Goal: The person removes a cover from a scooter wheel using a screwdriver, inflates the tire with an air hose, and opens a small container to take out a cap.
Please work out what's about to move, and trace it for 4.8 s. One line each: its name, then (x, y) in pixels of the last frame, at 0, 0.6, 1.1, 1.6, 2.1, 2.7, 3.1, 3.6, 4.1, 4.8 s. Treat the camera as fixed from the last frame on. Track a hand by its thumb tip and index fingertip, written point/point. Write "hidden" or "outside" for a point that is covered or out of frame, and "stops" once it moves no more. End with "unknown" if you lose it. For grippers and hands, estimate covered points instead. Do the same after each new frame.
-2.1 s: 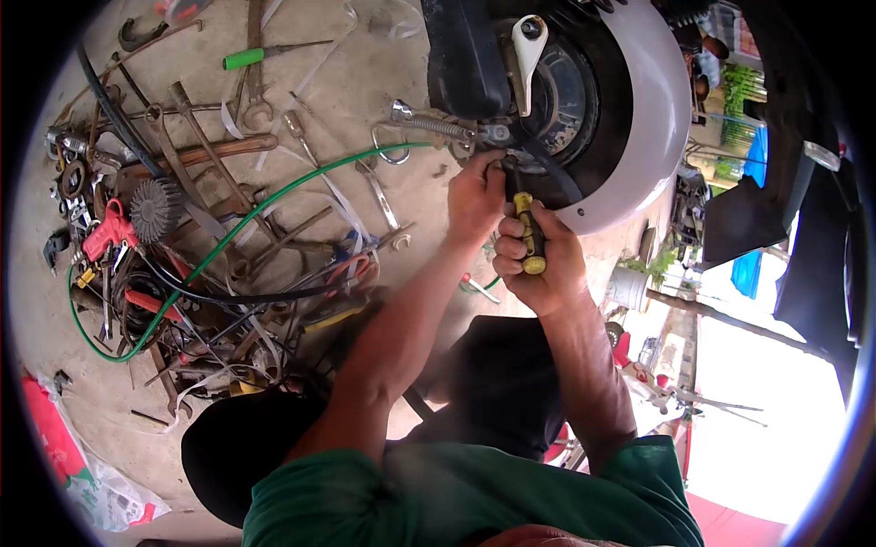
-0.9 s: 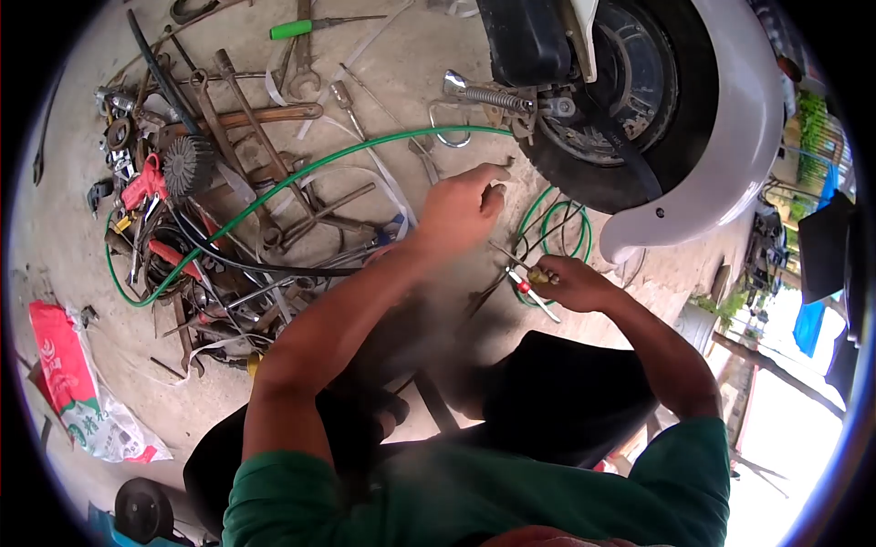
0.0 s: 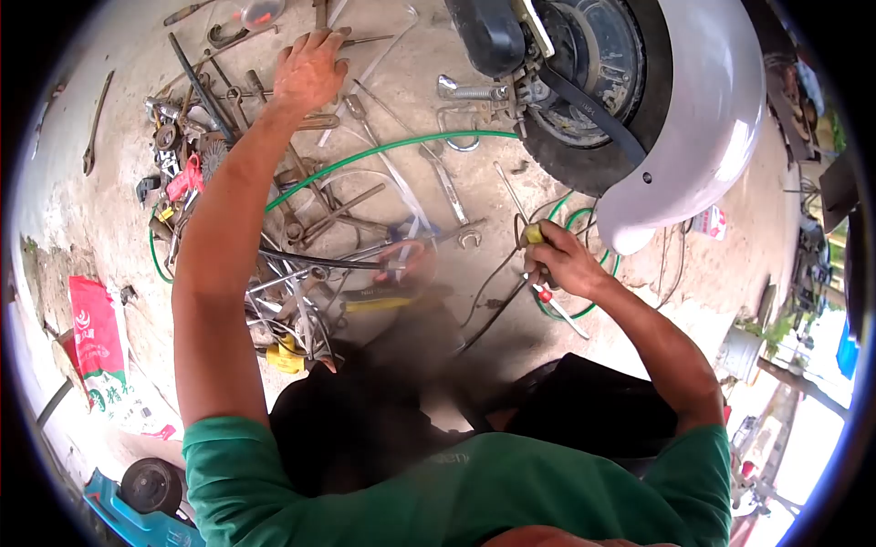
yellow and black screwdriver: (531, 232) (530, 234) (548, 210) (566, 213) (569, 216) (516, 253) (561, 235) (561, 219) (573, 226) (570, 257)
green-handled screwdriver: (345, 42) (454, 171) (512, 153) (514, 150) (527, 148) (504, 176) (516, 167) (527, 162) (522, 167) (479, 222)
left hand: (340, 59)/(341, 38) (435, 183)/(453, 155) (505, 161)/(526, 136) (504, 163)/(529, 135) (502, 167)/(527, 137) (484, 190)/(504, 156) (499, 179)/(517, 144) (513, 169)/(533, 138) (510, 176)/(529, 141) (482, 230)/(499, 202)
right hand: (530, 251)/(531, 249) (550, 200)/(527, 202) (561, 175)/(536, 176) (570, 172)/(541, 179) (571, 173)/(539, 184) (522, 212)/(488, 221) (573, 192)/(549, 199) (570, 175)/(549, 172) (574, 182)/(548, 175) (563, 270)/(558, 260)

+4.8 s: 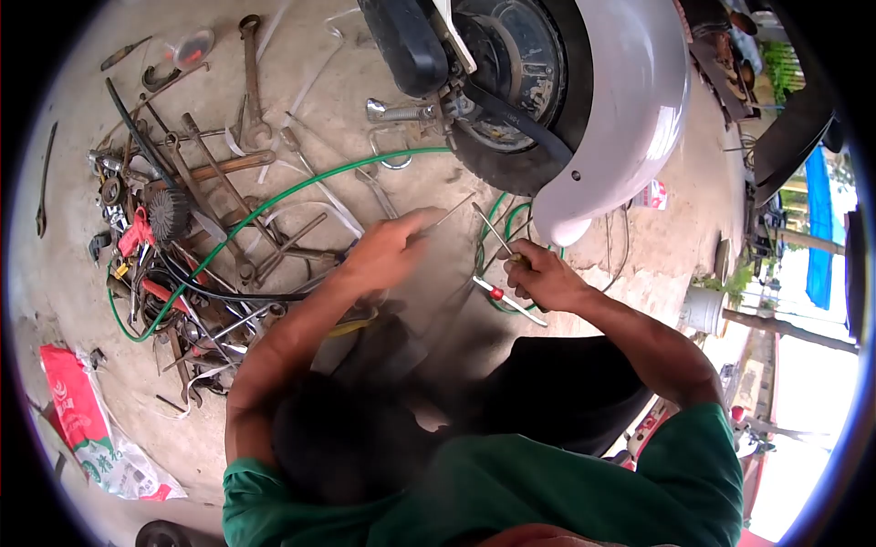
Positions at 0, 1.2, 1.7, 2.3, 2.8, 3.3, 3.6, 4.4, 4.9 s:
yellow and black screwdriver: (513, 254) (521, 280) (525, 301) (522, 286) (560, 196) (520, 162) (520, 164) (527, 155) (528, 160)
green-handled screwdriver: (422, 234) hidden (439, 303) stops
left hand: (426, 244)/(438, 214) (482, 131)/(477, 139) (495, 139)/(486, 144) (492, 143)/(480, 147) (489, 143)/(476, 146) (490, 144)/(476, 147) (490, 143)/(475, 146) (428, 207)/(428, 189) (384, 209)/(388, 198)
right hand: (509, 268)/(503, 259) (506, 272)/(508, 274) (518, 283)/(502, 274) (515, 299)/(516, 235) (610, 250)/(571, 208) (568, 189)/(546, 177) (559, 187)/(545, 178) (572, 183)/(549, 163) (565, 173)/(543, 157)

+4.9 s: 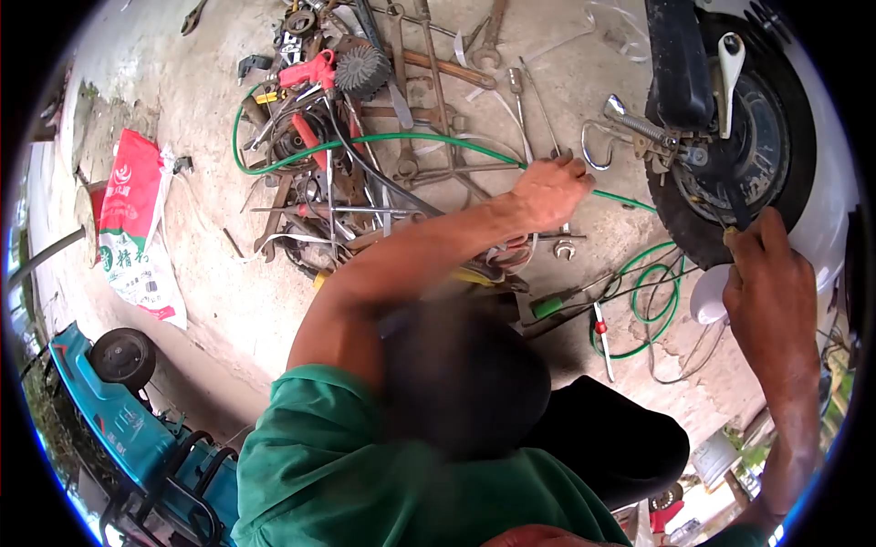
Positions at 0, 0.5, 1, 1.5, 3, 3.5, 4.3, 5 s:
red tire inflator with gauge and black hose: (311, 71) (311, 71) (317, 66) (336, 70) (443, 70) (455, 76) (492, 96) (495, 94)
green air hose: (452, 141) (441, 159) (507, 197) stops
left hand: (569, 195)/(578, 188) (548, 266)/(550, 252) (346, 108)/(356, 82) (545, 219)/(516, 220) (681, 202)/(661, 198) (672, 207)/(676, 190) (673, 205)/(679, 197) (673, 207)/(687, 195)
right hand: (749, 266)/(743, 243) (752, 267)/(744, 244) (750, 278)/(745, 249) (753, 275)/(748, 257) (750, 268)/(745, 250) (750, 269)/(745, 245) (745, 267)/(740, 244) (741, 286)/(735, 255)

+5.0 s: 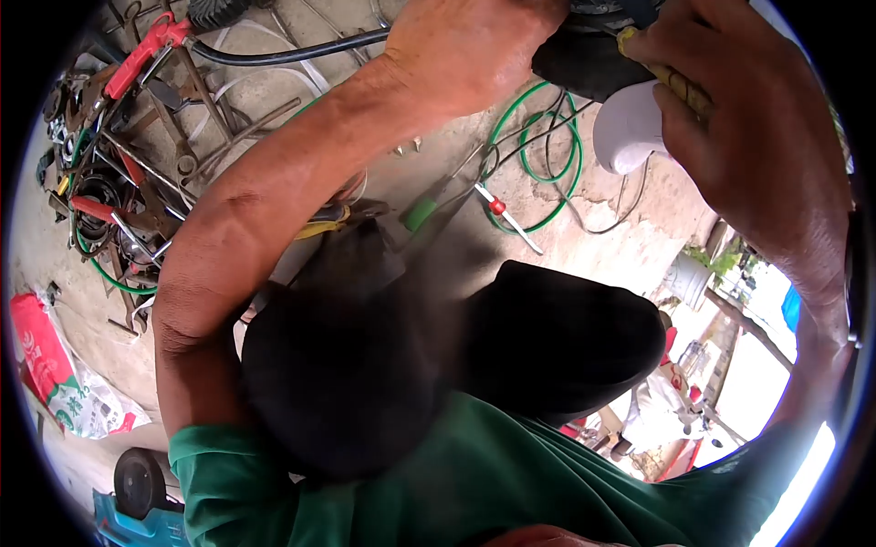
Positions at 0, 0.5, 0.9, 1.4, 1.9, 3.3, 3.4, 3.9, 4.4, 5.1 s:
yellow and black screwdriver: (650, 62) (644, 52) (640, 38) (645, 32) (643, 35) (474, 196) stops
red tire inflator with gauge and black hose: (151, 49) (121, 61) (110, 69) (153, 45) (145, 56) stops
left hand: (516, 32)/(532, 9) (517, 31)/(528, 2) (218, 57)/(202, 9) (146, 79)/(136, 40) (138, 89)/(127, 55) (140, 92)/(129, 48) (140, 92)/(130, 49) (141, 93)/(128, 55) stops
right hand: (675, 116)/(649, 68) (695, 101)/(670, 57) (691, 102)/(673, 58) (697, 98)/(674, 65) (694, 106)/(681, 81) (484, 204)/(470, 187) stops

